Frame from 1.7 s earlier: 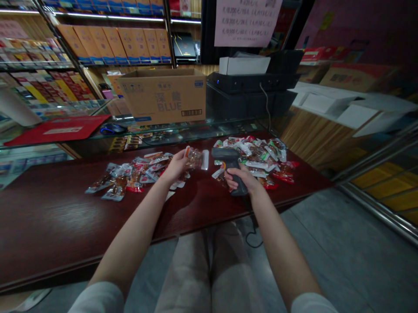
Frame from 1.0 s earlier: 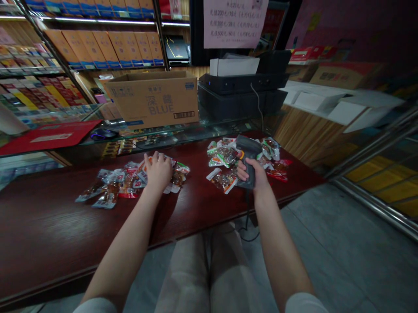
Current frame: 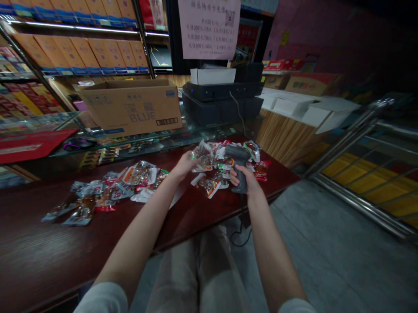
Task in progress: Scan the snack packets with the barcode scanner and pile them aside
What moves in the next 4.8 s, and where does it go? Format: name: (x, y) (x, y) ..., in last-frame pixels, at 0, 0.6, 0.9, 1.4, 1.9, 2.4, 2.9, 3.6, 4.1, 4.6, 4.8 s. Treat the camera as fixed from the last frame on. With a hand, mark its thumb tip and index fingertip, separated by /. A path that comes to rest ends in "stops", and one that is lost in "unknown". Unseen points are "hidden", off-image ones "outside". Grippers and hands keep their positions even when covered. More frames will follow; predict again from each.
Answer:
dark gray barcode scanner: (239, 163) (203, 171) (203, 172) (205, 172) (231, 163) (236, 165) (237, 165) (224, 176) (223, 176) (225, 174) (229, 171)
green-trimmed snack packet: (203, 157) (167, 157) (166, 160) (169, 163) (165, 171) (156, 171) (156, 171) (156, 171) (156, 171) (156, 171) hidden
orange-trimmed snack packet: hidden hidden hidden hidden (203, 163) (203, 163) (203, 160) (178, 162) (180, 164) (177, 164) (157, 164)
left hand: (203, 160)/(197, 156) (163, 157)/(160, 161) (162, 160)/(159, 163) (161, 161)/(160, 164) (168, 173)/(171, 166) (185, 169)/(181, 165) (201, 166)/(198, 162) (166, 154)/(179, 152) (166, 153)/(182, 152) (174, 155)/(178, 154) (165, 160)/(157, 157)
right hand: (235, 166)/(232, 164) (199, 176)/(198, 175) (198, 179)/(197, 177) (201, 179)/(202, 179) (228, 166)/(222, 163) (232, 168)/(229, 166) (232, 167)/(228, 165) (221, 181)/(217, 180) (218, 183)/(216, 181) (220, 181)/(217, 178) (224, 176)/(220, 172)

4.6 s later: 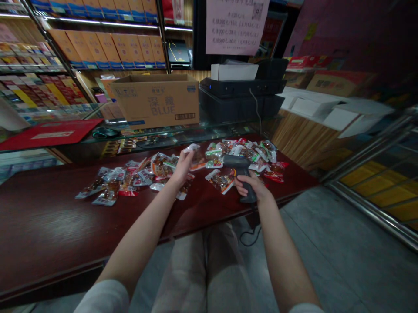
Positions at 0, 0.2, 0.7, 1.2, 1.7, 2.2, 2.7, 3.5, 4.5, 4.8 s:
dark gray barcode scanner: (242, 171) (247, 168) (247, 167) (249, 167) (248, 168) (246, 169) (245, 171) (243, 172) (257, 163) (257, 163)
orange-trimmed snack packet: (195, 157) (175, 156) (174, 164) (171, 164) (171, 164) (171, 164) (171, 164) (171, 164) hidden hidden
green-topped clear snack packet: (214, 159) (214, 159) (214, 159) (216, 158) (212, 152) (196, 156) (190, 161) (193, 162) (178, 158) (171, 159)
left hand: (193, 148)/(195, 149) (183, 153)/(175, 149) (189, 170)/(189, 165) (214, 163)/(207, 160) (216, 156)/(213, 150) (192, 146)/(200, 152) (188, 148)/(204, 149) (193, 150)/(205, 154) (201, 162)/(198, 157) (218, 181)/(214, 172)
right hand: (237, 177)/(233, 174) (242, 173)/(237, 169) (243, 172)/(239, 168) (244, 171)/(239, 168) (243, 172)/(238, 168) (242, 174)/(237, 171) (241, 176)/(235, 174) (239, 177)/(235, 176) (253, 165)/(249, 165) (253, 166)/(249, 165)

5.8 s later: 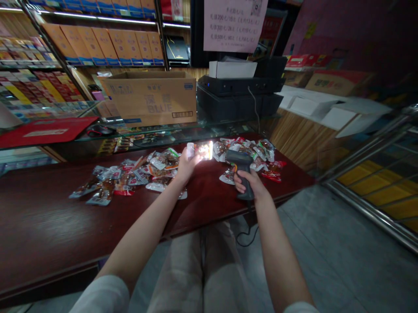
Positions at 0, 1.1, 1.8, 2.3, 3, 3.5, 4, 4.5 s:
dark gray barcode scanner: (242, 168) (268, 145) (274, 149) (275, 147) (233, 173) (234, 175) stops
orange-striped brown snack packet: (201, 151) (186, 164) (191, 163) stops
green-and-white snack packet: hidden hidden (232, 149) (232, 146) (203, 162) (204, 157) (204, 158) (165, 162)
left hand: (201, 156)/(196, 149) (191, 164)/(192, 162) (237, 152)/(231, 151) (234, 151)/(230, 149) (203, 165)/(198, 158) (204, 164)/(201, 159) (202, 163)/(202, 161) (164, 166)/(158, 154)
right hand: (237, 172)/(234, 171) (265, 142)/(259, 144) (273, 146)/(263, 147) (270, 147)/(267, 147) (229, 175)/(224, 172) (229, 176)/(225, 177) stops

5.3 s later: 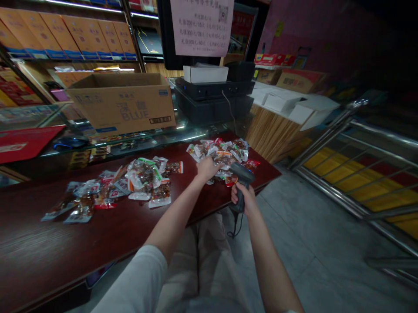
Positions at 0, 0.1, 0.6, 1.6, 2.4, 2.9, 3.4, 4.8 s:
dark gray barcode scanner: (241, 182) (242, 181) (241, 184) (217, 181) (231, 161) (252, 164) (254, 168) (221, 163)
clear brown snack packet: (217, 163) (217, 162) (206, 160) (187, 165) (160, 169) (161, 173) (161, 173) hidden
orange-topped snack packet: hidden hidden hidden hidden hidden (224, 158) (226, 156) (181, 160)
left hand: (223, 163)/(213, 160) (223, 163)/(213, 159) (209, 169)/(208, 158) (187, 174)/(185, 164) (170, 174)/(170, 163) (215, 167)/(209, 162) (229, 159)/(221, 153) (175, 153)/(179, 155)
right hand: (236, 182)/(235, 180) (236, 182)/(235, 180) (234, 186)/(234, 186) (208, 184)/(210, 181) (229, 163)/(228, 169) (252, 167)/(248, 168) (254, 170)/(251, 173) (217, 166)/(217, 168)

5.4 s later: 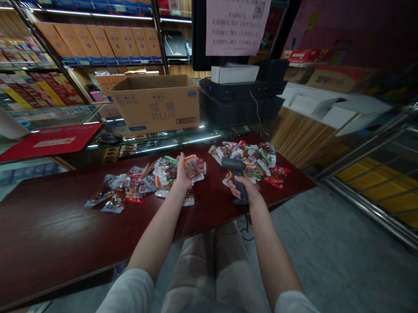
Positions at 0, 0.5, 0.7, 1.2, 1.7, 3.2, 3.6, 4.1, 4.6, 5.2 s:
dark gray barcode scanner: (237, 175) (233, 176) (235, 177) (265, 171) (266, 171) (243, 170) (232, 173) (229, 177) (240, 176) (257, 169)
orange-topped snack packet: (194, 167) (197, 169) (198, 168) (165, 168) (164, 173) (164, 173) (164, 173) (164, 173) hidden hidden
green-edged snack packet: hidden hidden hidden (222, 154) (222, 154) (203, 160) (191, 167) (190, 169) (182, 165) (171, 165)
left hand: (179, 150)/(198, 160) (188, 151)/(200, 162) (195, 151)/(201, 161) (179, 164)/(172, 162) (214, 153)/(207, 149) (200, 150)/(202, 154) (188, 152)/(204, 154) (192, 153)/(202, 155) (190, 150)/(191, 158) (203, 155)/(201, 152)
right hand: (235, 177)/(228, 176) (230, 180)/(227, 180) (232, 180)/(226, 177) (263, 176)/(255, 173) (264, 174)/(257, 173) (241, 173)/(234, 171) (230, 177)/(224, 175) (225, 181)/(222, 181) (238, 178)/(231, 175) (254, 171)/(249, 170)

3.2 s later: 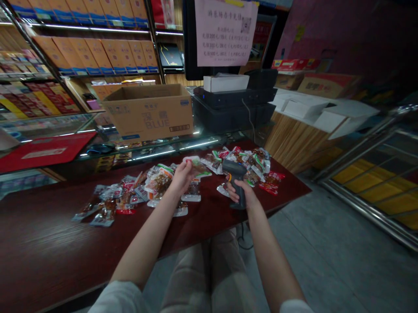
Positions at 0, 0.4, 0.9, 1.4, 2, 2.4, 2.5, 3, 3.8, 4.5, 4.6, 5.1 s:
dark gray barcode scanner: (236, 177) (225, 181) (222, 185) (234, 183) (251, 176) (250, 177) (251, 176) (248, 181) (236, 184) (235, 184) (236, 183) (238, 181)
green-edged snack packet: (197, 168) (185, 175) (184, 177) (175, 173) (165, 173) (165, 173) (165, 173) (165, 173) (165, 173) hidden hidden hidden
clear snack packet with brown filling: hidden hidden hidden (212, 162) (212, 162) (211, 158) (211, 157) (208, 162) (203, 171) (208, 170) (205, 170) (157, 181)
left hand: (192, 158)/(195, 162) (181, 160)/(197, 162) (185, 161)/(196, 162) (182, 158)/(184, 166) (197, 163)/(195, 159) (214, 162)/(208, 157) (211, 155)/(210, 157) (202, 163)/(208, 163) (200, 178)/(203, 177) (202, 181)/(207, 179) (199, 180)/(205, 178) (168, 185)/(161, 180)
right hand: (234, 180)/(228, 178) (223, 185)/(217, 183) (218, 190)/(215, 189) (231, 186)/(225, 183) (247, 179)/(243, 177) (247, 179)/(242, 176) (247, 178)/(242, 177) (245, 184)/(238, 181) (232, 187)/(228, 184) (229, 188)/(229, 187) (230, 187)/(228, 185) (233, 185)/(230, 181)

